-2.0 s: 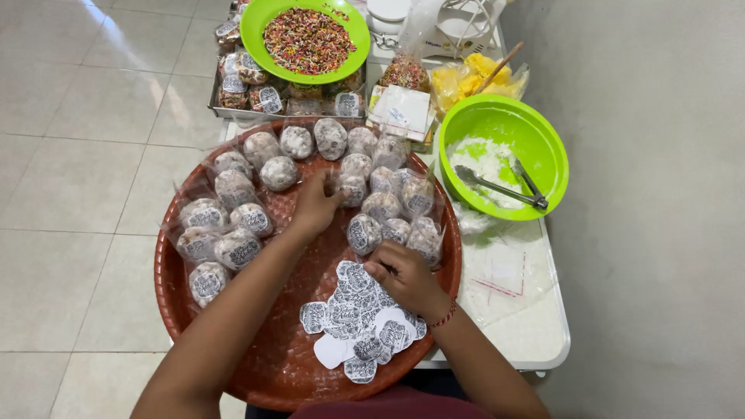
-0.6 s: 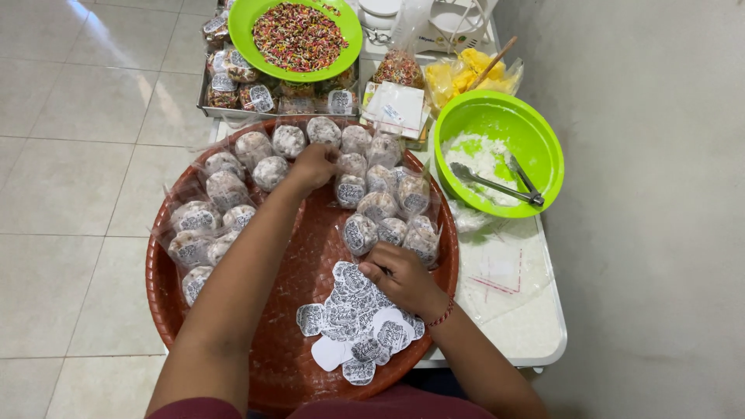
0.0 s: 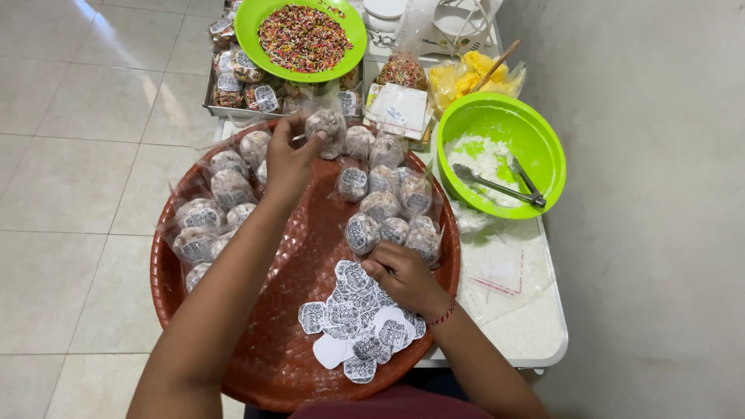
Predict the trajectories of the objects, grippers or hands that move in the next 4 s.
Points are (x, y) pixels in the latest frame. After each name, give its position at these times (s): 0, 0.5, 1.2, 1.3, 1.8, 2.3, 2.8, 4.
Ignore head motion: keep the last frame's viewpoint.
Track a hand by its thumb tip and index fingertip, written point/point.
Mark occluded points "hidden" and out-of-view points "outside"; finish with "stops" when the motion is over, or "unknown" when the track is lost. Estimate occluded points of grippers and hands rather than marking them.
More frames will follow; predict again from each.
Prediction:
bagged powdered doughnut: (325, 126) (309, 194) (331, 235) (332, 242) (330, 248) (330, 248) (324, 240) (333, 246)
left hand: (321, 136)/(310, 120) (314, 208)/(311, 183) (331, 261)/(334, 230) (329, 259)/(337, 228) (327, 265)/(339, 237) (324, 265)/(335, 236) (327, 256)/(331, 230) (327, 263)/(337, 234)
right hand: (363, 260)/(372, 273) (357, 265)/(352, 263) (346, 289)/(355, 266) (347, 293)/(356, 269) (352, 293)/(352, 260) (358, 293)/(346, 248) (359, 274)/(353, 256) (366, 260)/(403, 202)

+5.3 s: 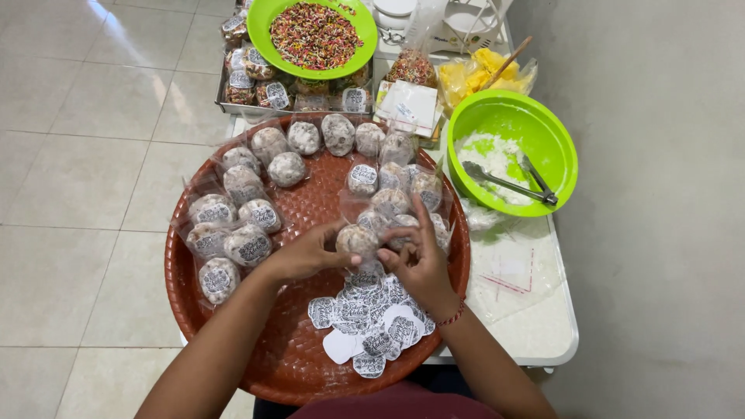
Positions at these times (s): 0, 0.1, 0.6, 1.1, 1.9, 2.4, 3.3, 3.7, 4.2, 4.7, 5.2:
bagged powdered doughnut: (362, 179) (362, 179) (362, 179) (362, 179) (362, 179) (362, 179) (362, 179) (362, 179) (362, 179) (361, 177) (363, 158)
left hand: (353, 264)/(361, 233) (348, 252)/(350, 229) (346, 256)/(348, 234) (350, 262)/(350, 235) (351, 274)/(348, 252) (348, 271)/(348, 247) (342, 258)/(350, 234) (343, 266)/(350, 235) stops
right hand: (382, 253)/(420, 197) (391, 248)/(419, 206) (373, 260)/(417, 198) (384, 255)/(401, 213) (370, 262)/(395, 210) (374, 262)/(406, 205) (386, 251)/(411, 209) (408, 230)/(416, 198) (377, 129)/(376, 129) (368, 149)/(372, 144) (375, 147)/(377, 133)

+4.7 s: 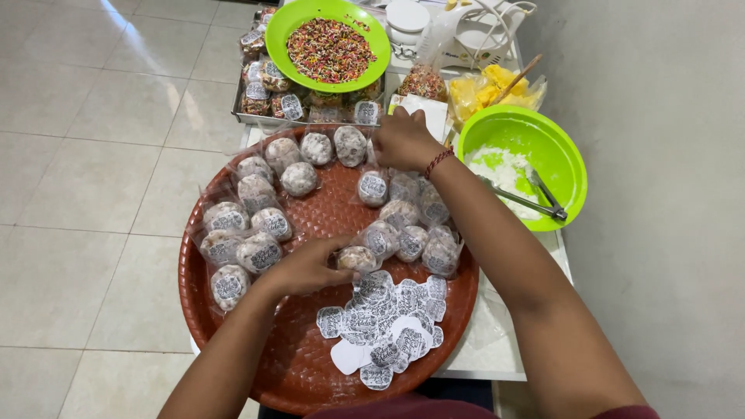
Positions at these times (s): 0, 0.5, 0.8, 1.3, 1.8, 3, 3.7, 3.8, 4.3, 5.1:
bagged powdered doughnut: (372, 187) (375, 169) stops
bagged powdered doughnut: (356, 260) (357, 259) (357, 256) (357, 254) (359, 257) (357, 246) (353, 243) (356, 241) (374, 235) (365, 252)
black-and-white printed sticker: hidden hidden hidden hidden hidden hidden hidden (399, 276) (404, 246) (418, 225)
left hand: (350, 278)/(362, 251) (351, 278)/(361, 249) (352, 274)/(363, 244) (349, 271)/(356, 243) (355, 273)/(364, 244) (354, 274)/(359, 241) (359, 272)/(367, 233) (359, 273)/(366, 230) (351, 239)/(369, 223) (357, 276)/(359, 246)
right hand: (380, 160)/(384, 155) (387, 158)/(390, 145) (417, 127)/(428, 129) (396, 275)/(403, 229) (397, 272)/(428, 212) (379, 303)/(382, 281) (394, 285)/(387, 284) (395, 277)/(388, 274) (414, 251)/(408, 254) (429, 232)/(420, 225)

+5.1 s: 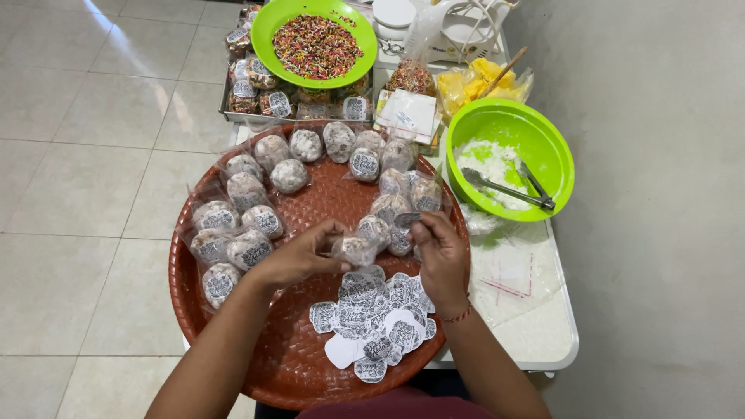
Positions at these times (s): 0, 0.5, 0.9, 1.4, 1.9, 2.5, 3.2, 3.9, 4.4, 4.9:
bagged powdered doughnut: (355, 249) (352, 262) (349, 270) (350, 264) (349, 256) (349, 255) (349, 258) (341, 221) (353, 180) (363, 184)
black-and-white printed sticker: (406, 220) (380, 238) (370, 255) (368, 259) (360, 257) (359, 256) (353, 262) (343, 224) (356, 183) (362, 188)
left hand: (347, 272)/(349, 243) (345, 276)/(349, 245) (342, 282)/(350, 256) (345, 278)/(351, 251) (346, 270)/(349, 245) (345, 260)/(349, 241) (349, 261)/(351, 244) (339, 230)/(335, 212) (353, 189)/(341, 174) (360, 192)/(353, 173)
right hand: (416, 226)/(408, 220) (393, 240)/(397, 232) (378, 253)/(380, 243) (377, 254)/(378, 247) (394, 239)/(373, 243) (395, 244)/(373, 245) (387, 252)/(364, 255) (399, 242)/(404, 239) (380, 269)/(376, 277) (378, 266)/(378, 278)

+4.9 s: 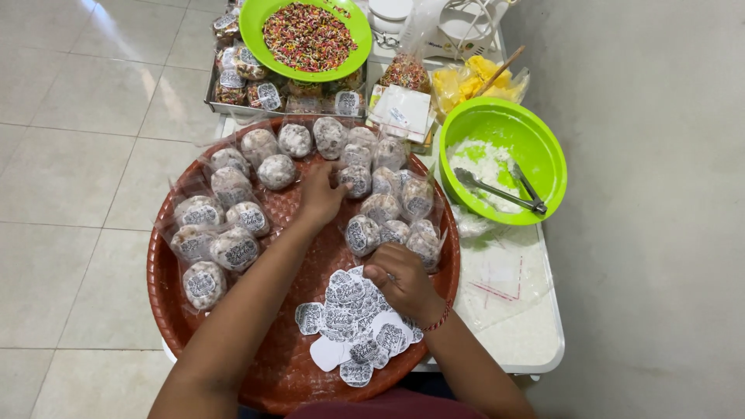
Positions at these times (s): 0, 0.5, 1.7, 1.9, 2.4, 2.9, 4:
bagged powdered doughnut: (356, 157) (356, 157) (356, 157) (356, 157) (356, 157) (362, 160) (368, 147)
bagged powdered doughnut: (362, 139) (362, 139) (339, 242) (330, 267) (330, 251) stops
left hand: (350, 188)/(344, 168) (348, 118)/(348, 107) (341, 220)/(337, 213) (339, 231)/(333, 226) (345, 155)/(339, 147) (364, 155)/(351, 152) (361, 132)/(353, 137)

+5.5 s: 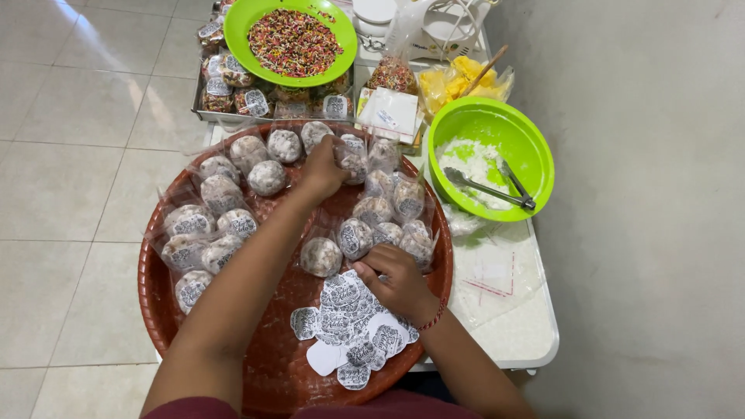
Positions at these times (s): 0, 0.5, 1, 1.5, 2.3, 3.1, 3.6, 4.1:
bagged powdered doughnut: (321, 256) (321, 256) (320, 258) (317, 231) (310, 224) (294, 200) (300, 210) (307, 214)
left hand: (353, 176)/(342, 146) (330, 206)/(318, 176) (327, 272)/(316, 226) (320, 245)/(317, 220) (328, 248)/(325, 219) (221, 184)/(300, 173) (285, 202)/(304, 185) (291, 216)/(306, 203)
right hand: (354, 261)/(362, 278) (354, 263)/(362, 278) (353, 263)/(363, 277) (350, 267)/(354, 270) (350, 304)/(342, 284) (349, 299)/(341, 279) (345, 304)/(340, 280) (348, 303)/(341, 287)

